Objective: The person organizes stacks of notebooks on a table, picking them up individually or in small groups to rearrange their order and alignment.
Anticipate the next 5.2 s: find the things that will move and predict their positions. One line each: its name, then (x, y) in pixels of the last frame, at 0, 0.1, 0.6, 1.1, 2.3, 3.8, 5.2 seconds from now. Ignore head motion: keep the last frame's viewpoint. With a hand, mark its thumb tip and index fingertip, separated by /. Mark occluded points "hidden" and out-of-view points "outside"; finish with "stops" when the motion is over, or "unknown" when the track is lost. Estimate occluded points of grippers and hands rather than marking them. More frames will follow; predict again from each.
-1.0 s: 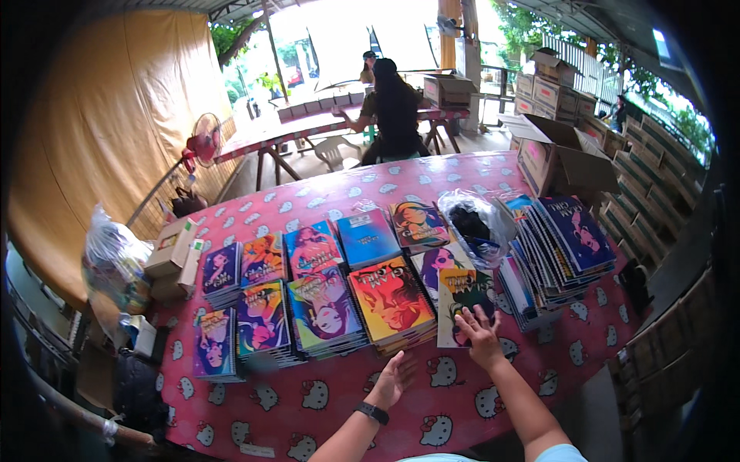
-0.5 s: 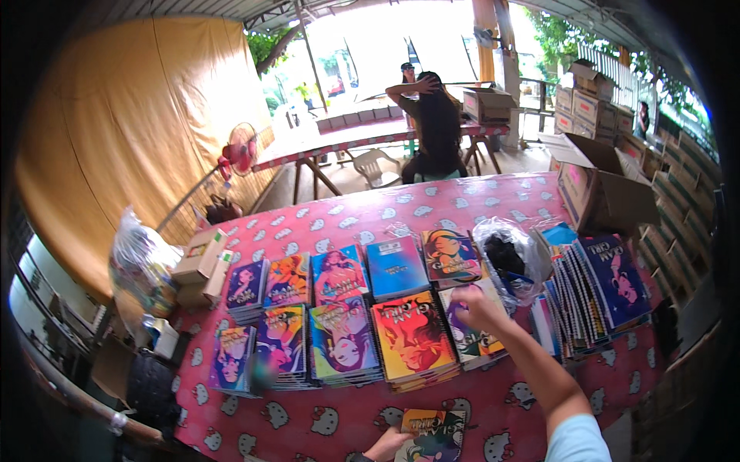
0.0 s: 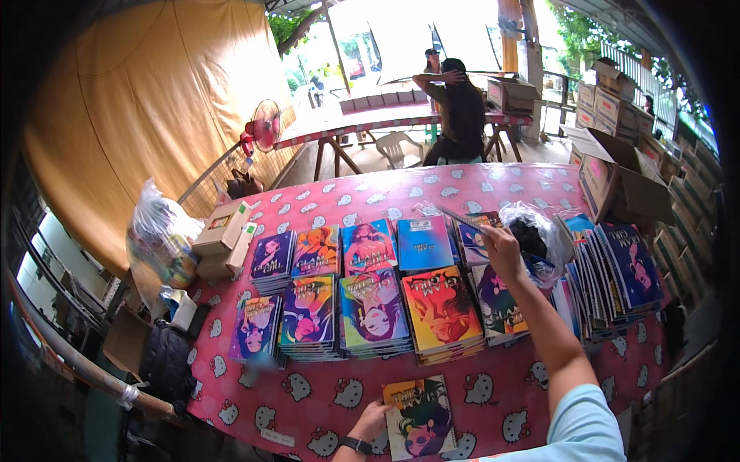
orange and navy swirl notebook: (465, 222) (460, 262) (370, 398) (357, 378) (340, 371) (288, 379) (271, 381)
red and yellow notebook: (441, 307) (441, 307) (406, 400) (363, 426) hidden hidden hidden
green notebook with lilac-haired girl: (372, 307) (372, 307) (372, 307) (372, 307) (343, 416) hidden hidden
rainbow and purple notebook: (309, 310) (309, 310) (309, 310) (309, 310) (309, 310) (287, 418) hidden
orange and pink notebook: (316, 251) (316, 251) (316, 251) (316, 251) (316, 251) (321, 248) (279, 410)
navy Glam Girl notebook: (272, 254) (272, 254) (272, 254) (272, 254) (272, 254) (272, 254) (253, 284)
left hand: (393, 401)/(399, 397) (383, 393)/(393, 391) (379, 399)/(385, 394) (337, 399)/(341, 394) (333, 397)/(333, 386) (286, 413)/(286, 410) (272, 417)/(272, 405)
right hand: (484, 242)/(484, 237) (466, 301)/(461, 285) (420, 426)/(412, 415) (436, 258)/(432, 252) (381, 267)/(380, 250) (329, 272)/(330, 261) (281, 305)/(278, 303)

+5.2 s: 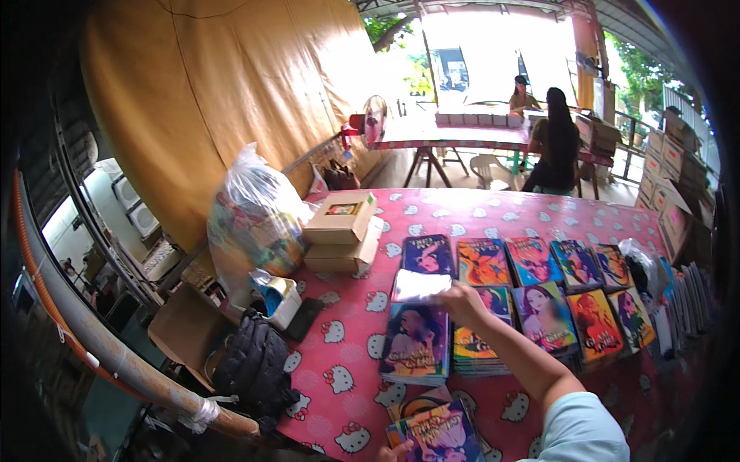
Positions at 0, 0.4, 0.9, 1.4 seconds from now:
navy Glam Girl notebook: (421, 286) (459, 445) (592, 427) (634, 409)
left hand: (413, 444)/(407, 429) (449, 453)/(445, 436) (550, 438)/(548, 403) (615, 417)/(616, 396)
right hand: (444, 314)/(438, 311) (479, 441)/(496, 406) (595, 437)/(614, 389) (625, 424)/(643, 393)

